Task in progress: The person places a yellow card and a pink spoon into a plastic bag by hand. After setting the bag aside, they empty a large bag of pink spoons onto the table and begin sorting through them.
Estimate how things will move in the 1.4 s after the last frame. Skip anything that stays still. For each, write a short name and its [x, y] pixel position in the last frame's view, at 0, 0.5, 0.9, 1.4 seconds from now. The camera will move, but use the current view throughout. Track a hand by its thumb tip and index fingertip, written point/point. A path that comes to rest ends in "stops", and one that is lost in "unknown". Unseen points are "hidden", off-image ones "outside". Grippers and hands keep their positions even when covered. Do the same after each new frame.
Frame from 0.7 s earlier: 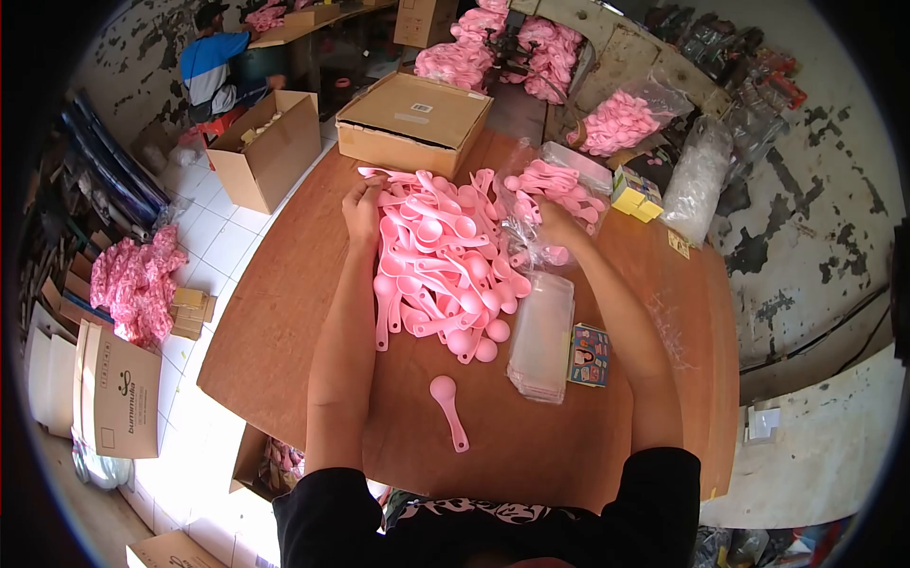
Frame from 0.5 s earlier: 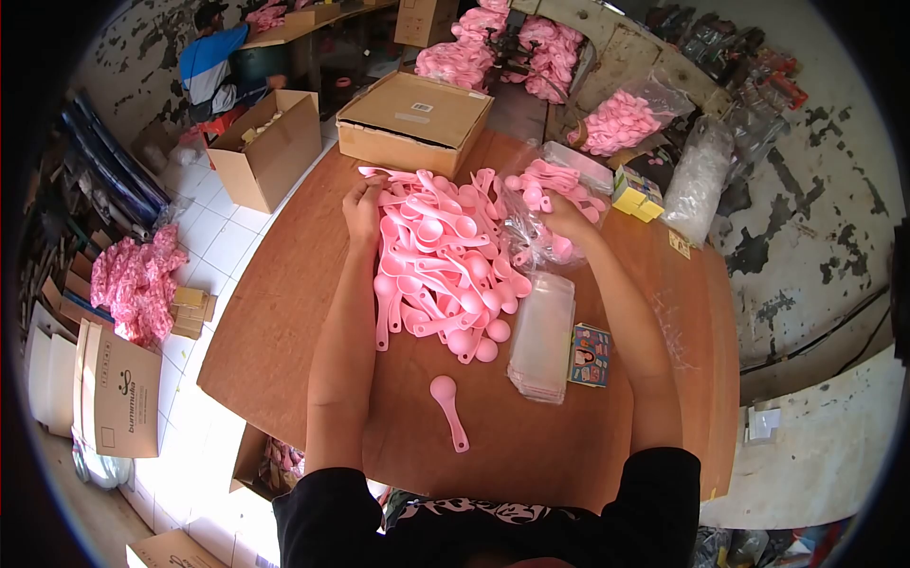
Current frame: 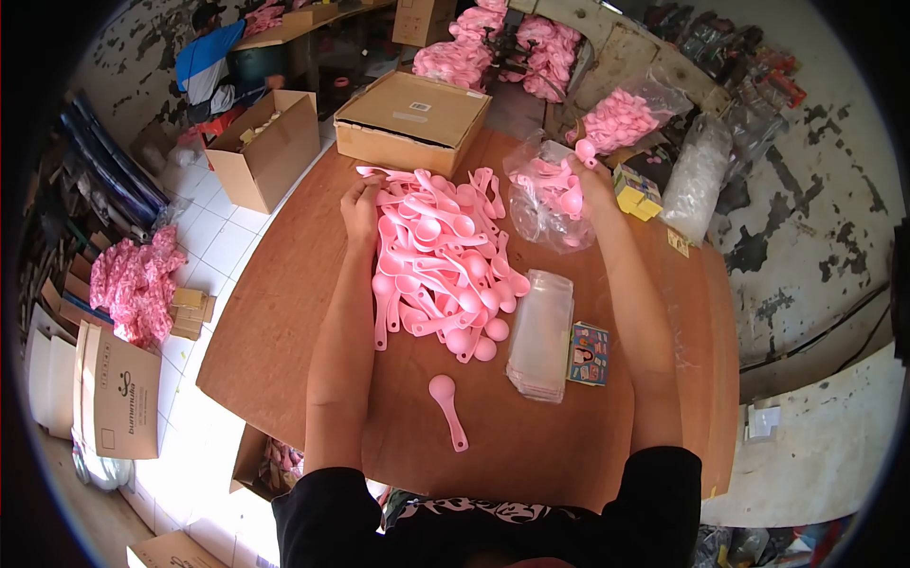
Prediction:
handful of pink plastic spoons: [566, 179] [573, 166] [449, 231] [429, 274]
right hand: [567, 153]/[567, 152] [580, 128]/[596, 119] [432, 205]/[432, 198] [417, 224]/[417, 208]

